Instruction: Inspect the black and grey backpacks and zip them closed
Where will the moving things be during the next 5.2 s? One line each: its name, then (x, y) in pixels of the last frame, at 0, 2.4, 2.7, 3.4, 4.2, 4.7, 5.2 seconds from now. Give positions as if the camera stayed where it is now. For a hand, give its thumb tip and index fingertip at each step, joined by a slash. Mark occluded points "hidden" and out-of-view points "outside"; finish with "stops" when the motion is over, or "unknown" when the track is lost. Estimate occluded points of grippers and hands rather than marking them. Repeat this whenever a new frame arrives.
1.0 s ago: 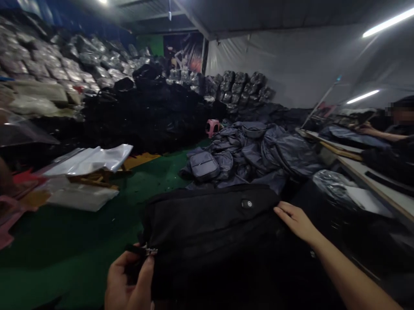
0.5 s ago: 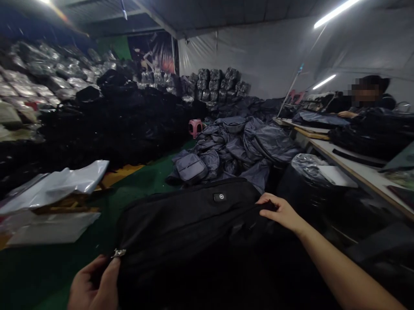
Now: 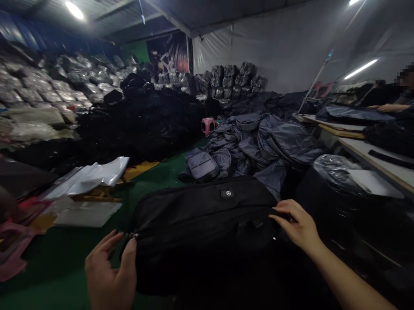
black backpack: (210, 245) (221, 253) (217, 224) (217, 246) (211, 245) (212, 248) (220, 241)
right hand: (273, 217)/(274, 212) (272, 197)/(263, 208) (272, 199)/(268, 191) (261, 225)/(261, 218) (228, 213)/(227, 198) (233, 213)/(232, 208) (258, 198)/(253, 198)

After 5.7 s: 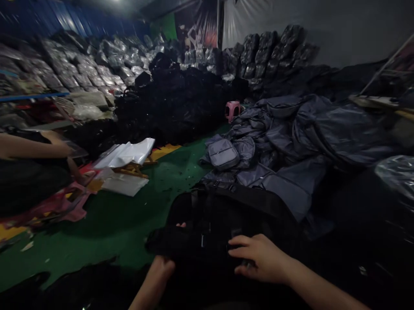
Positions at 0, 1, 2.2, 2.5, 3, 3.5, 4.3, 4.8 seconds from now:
black backpack: (230, 241) (215, 234) (229, 230) (233, 230) (233, 226) (232, 225) (231, 227) (227, 228)
left hand: (173, 255)/(179, 229) (153, 245)/(152, 230) (169, 248)/(174, 240) (178, 248)/(184, 246) (176, 246)/(179, 248) (177, 244)/(180, 246) (131, 239)/(129, 234) (159, 249)/(167, 242)
right hand: (238, 279)/(227, 260) (255, 193)/(263, 174) (192, 238)/(188, 236) (193, 233)/(189, 228) (191, 247)/(191, 239) (189, 250)/(190, 245) (188, 259)/(187, 246) (190, 259)/(186, 249)

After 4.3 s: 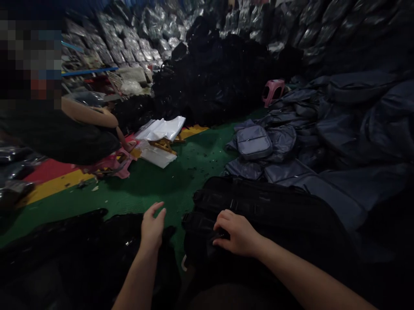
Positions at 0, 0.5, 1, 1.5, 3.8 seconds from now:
black backpack: (268, 228) (264, 228) (253, 221) (246, 217) (256, 241)
left hand: (164, 208)/(162, 202) (189, 226)/(197, 222) (186, 235)/(188, 234) (185, 235)/(186, 231) (192, 220)/(197, 221)
right hand: (216, 245)/(216, 232) (218, 245)/(215, 235) (207, 236)/(204, 229) (201, 232)/(195, 233) unknown

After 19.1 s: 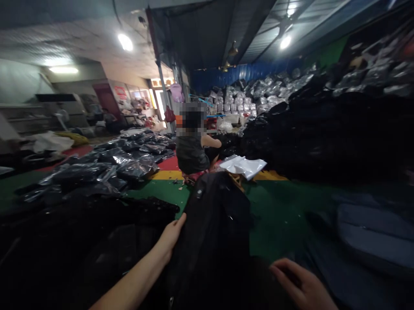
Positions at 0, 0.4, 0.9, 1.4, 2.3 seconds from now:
black backpack: (213, 241) (226, 232) (282, 245) (343, 267) outside
left hand: (188, 214)/(192, 225) (202, 202)/(211, 212) (254, 216)/(256, 224) (304, 228)/(295, 232) outside/(405, 307)

